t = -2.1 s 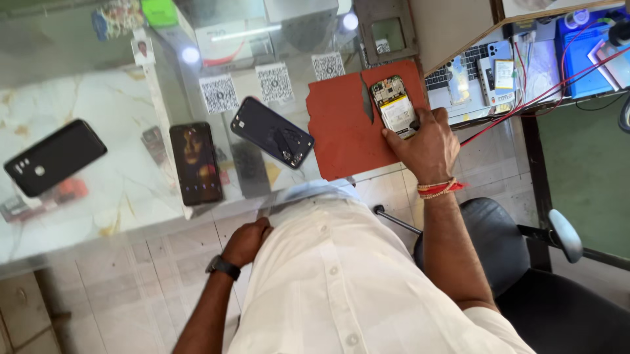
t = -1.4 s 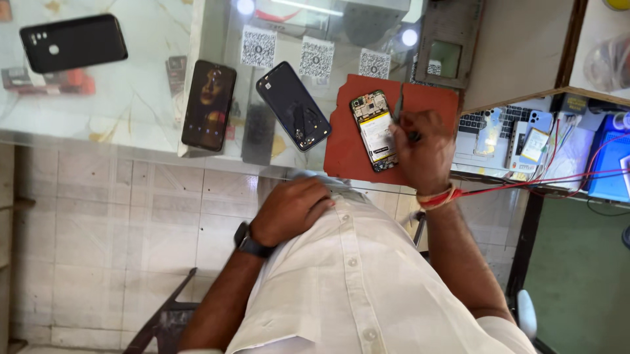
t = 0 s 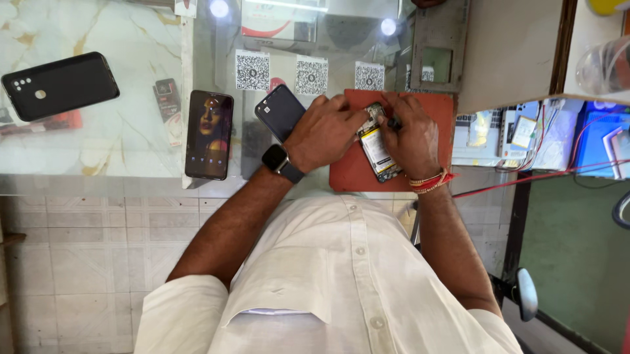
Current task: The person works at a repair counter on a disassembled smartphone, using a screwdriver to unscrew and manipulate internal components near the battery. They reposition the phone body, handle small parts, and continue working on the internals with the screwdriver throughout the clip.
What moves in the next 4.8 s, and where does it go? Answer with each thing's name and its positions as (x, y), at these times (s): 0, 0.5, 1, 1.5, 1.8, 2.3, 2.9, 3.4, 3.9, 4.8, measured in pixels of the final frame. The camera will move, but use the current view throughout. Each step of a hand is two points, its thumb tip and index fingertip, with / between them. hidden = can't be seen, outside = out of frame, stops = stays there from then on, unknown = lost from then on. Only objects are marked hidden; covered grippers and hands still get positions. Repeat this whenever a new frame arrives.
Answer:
black and purple precision screwdriver: (394, 124) (391, 108) (385, 115) (382, 113) (382, 112) (385, 113) (383, 110) (387, 110) (411, 115) (399, 164)
left hand: (356, 137)/(362, 120) (345, 133)/(350, 115) (351, 143)/(354, 139) (352, 155)/(356, 145) (350, 151)/(355, 137) (357, 119)/(356, 121) (359, 117)/(353, 116) (362, 121)/(355, 110) (354, 116)/(355, 110) (363, 125)/(355, 109)
right hand: (380, 117)/(383, 97) (364, 124)/(380, 99) (374, 121)/(373, 104) (370, 118)/(370, 109) (374, 114)/(373, 108) (371, 119)/(375, 111) (364, 124)/(373, 111) (364, 124)/(375, 102) (386, 116)/(393, 104) (372, 173)/(406, 152)

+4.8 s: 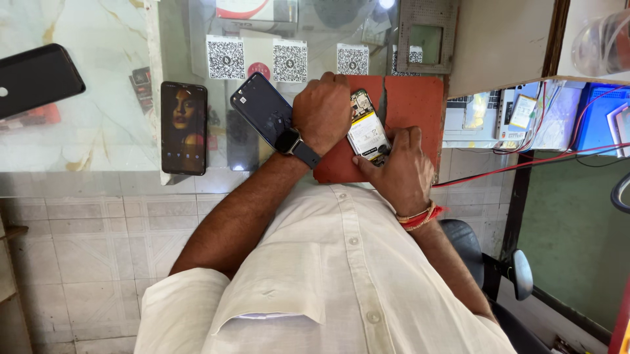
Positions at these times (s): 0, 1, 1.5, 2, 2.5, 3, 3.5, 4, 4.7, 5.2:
opened smartphone body: (366, 130) (363, 125) (355, 150) (357, 155) (345, 143) (342, 150) (322, 153) (315, 152) (322, 118) (321, 116)
white and yellow phone battery: (368, 136) (366, 137) (355, 162) (359, 179) (418, 151) (375, 143) stops
black and purple precision screwdriver: (384, 150) (413, 153) (384, 162) (384, 173) (484, 142) (417, 118) (386, 125) (383, 146) (388, 142) (385, 157)
left hand: (347, 108)/(337, 91) (354, 105)/(362, 99) (349, 127)/(354, 126) (352, 130)/(355, 133) (328, 117)/(338, 119) (324, 126)/(334, 121) (312, 125)/(323, 122) (312, 133)/(320, 132) (308, 94)/(318, 89) (306, 93)/(305, 82)
right hand: (355, 161)/(392, 137) (372, 144)/(392, 132) (386, 153)/(369, 136) (376, 157)/(374, 155) (434, 132)/(451, 119) (384, 115)/(381, 107) (351, 127)/(350, 127) (346, 141)/(348, 131) (352, 136)/(354, 135) (354, 150)/(355, 148)

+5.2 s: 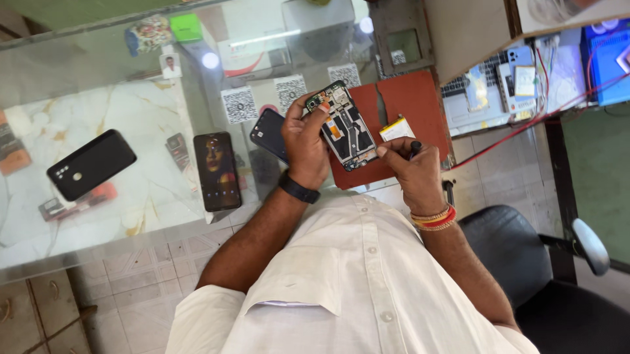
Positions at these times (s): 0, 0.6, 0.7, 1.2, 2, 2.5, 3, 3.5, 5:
opened smartphone body: (341, 127) (352, 146) (352, 146) (349, 148) (351, 152) (352, 152) (354, 153) (351, 151) (351, 147)
black and purple precision screwdriver: (413, 149) (401, 164) (401, 161) (392, 170) (395, 175) (395, 174) (393, 176) (380, 165) (408, 102)
left hand: (322, 109)/(319, 100) (334, 121)/(323, 117) (340, 128)/(334, 120) (322, 157)/(347, 126) (322, 160)/(353, 124) (319, 161)/(349, 126) (326, 156)/(355, 136) (336, 140)/(362, 143) (326, 159)/(344, 121)
right hand: (381, 150)/(381, 148) (387, 158)/(392, 158) (388, 156)/(392, 156) (383, 160)/(388, 159) (387, 164)/(392, 167) (386, 165)/(391, 167) (384, 167)/(390, 164) (375, 160)/(373, 146) (415, 96)/(395, 100)

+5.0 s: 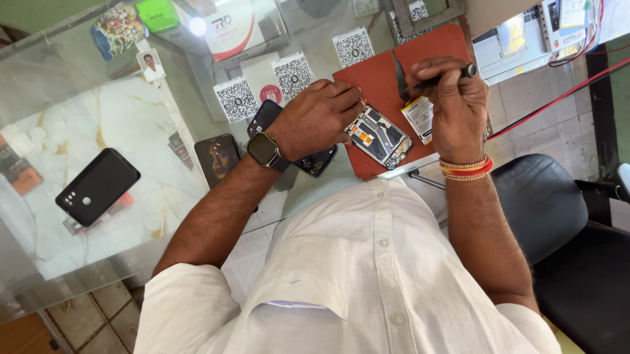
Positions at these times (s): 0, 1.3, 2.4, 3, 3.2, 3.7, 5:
black and purple precision screwdriver: (442, 78) (406, 77) (404, 76) (405, 74) (405, 75) (404, 75) (419, 71)
right hand: (451, 71)/(425, 75) (394, 81)/(397, 76) (393, 77)/(397, 74) (394, 77)/(397, 73) (393, 77)/(398, 73) (393, 78)/(397, 74) (410, 71)/(410, 71)

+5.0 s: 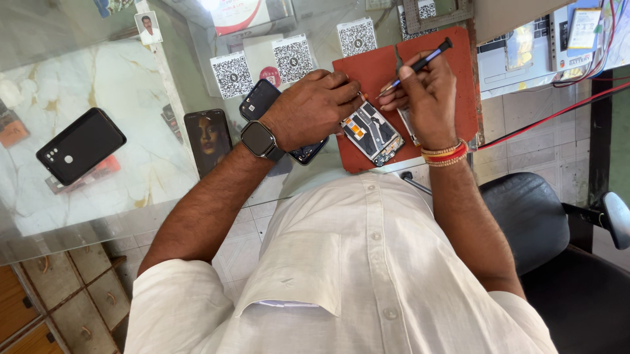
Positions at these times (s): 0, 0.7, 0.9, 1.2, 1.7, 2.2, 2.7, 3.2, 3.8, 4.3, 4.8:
opened smartphone body: (367, 126) (365, 129) (365, 129) (364, 129) (364, 130) (370, 133) (370, 118) (369, 122) (364, 111) (373, 111) (376, 104)
white and yellow phone battery: (408, 122) (408, 122) (408, 122) (408, 122) (408, 122) (408, 122) (408, 122) (408, 122) (431, 119) (438, 117) (386, 121)
black and purple precision screwdriver: (415, 68) (388, 134) (385, 138) (383, 141) (389, 151) (395, 164) (397, 149) (405, 162) (432, 131) (449, 124) (403, 126)
left hand: (336, 137)/(361, 98) (336, 139)/(361, 99) (339, 139)/(366, 100) (341, 137)/(367, 102) (347, 133)/(370, 106) (354, 150)/(381, 115) (351, 139)/(380, 100) (362, 151)/(393, 116) (384, 165)/(390, 119) (379, 155)/(394, 102) (326, 105)/(330, 67)
right hand: (406, 67)/(406, 67) (380, 115)/(376, 107) (387, 121)/(377, 109) (385, 124)/(377, 111) (395, 142)/(386, 122) (390, 142)/(392, 130) (386, 137)/(393, 118) (396, 140)/(403, 128) (410, 137)/(441, 116) (423, 128)/(453, 111) (388, 131)/(410, 101)

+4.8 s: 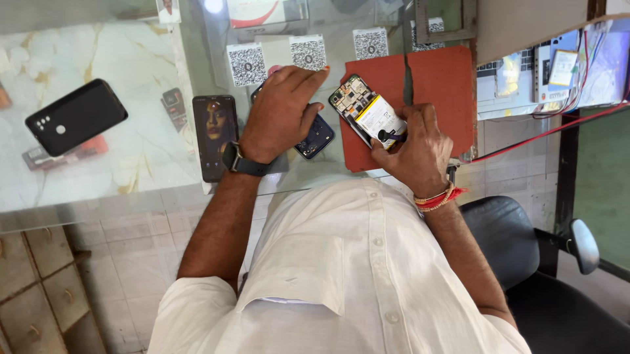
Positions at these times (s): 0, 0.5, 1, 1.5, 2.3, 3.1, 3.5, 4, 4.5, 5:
white and yellow phone battery: (380, 121) (375, 120) (374, 119) (370, 120) (369, 121) (367, 119) (367, 122) (368, 122) (371, 119) (376, 121)
black and purple precision screwdriver: (393, 137) (388, 137) (387, 137) (385, 142) (383, 140) (371, 148) (384, 126) (389, 128) (389, 122) (431, 96)
left hand: (319, 107)/(326, 69) (343, 112)/(359, 84) (350, 109)/(369, 85) (345, 110)/(367, 93) (344, 105)/(366, 90) (344, 107)/(364, 93) (354, 135)/(357, 120) (360, 133)/(364, 118) (370, 139)/(371, 126) (367, 142)/(365, 125)
right hand: (378, 140)/(401, 112) (375, 141)/(397, 113) (374, 142)/(394, 113) (370, 145)/(391, 117) (369, 144)/(389, 115) (369, 143)/(371, 119) (386, 109)/(372, 91) (388, 110)/(371, 90) (393, 110)/(370, 87) (427, 89)/(407, 78)

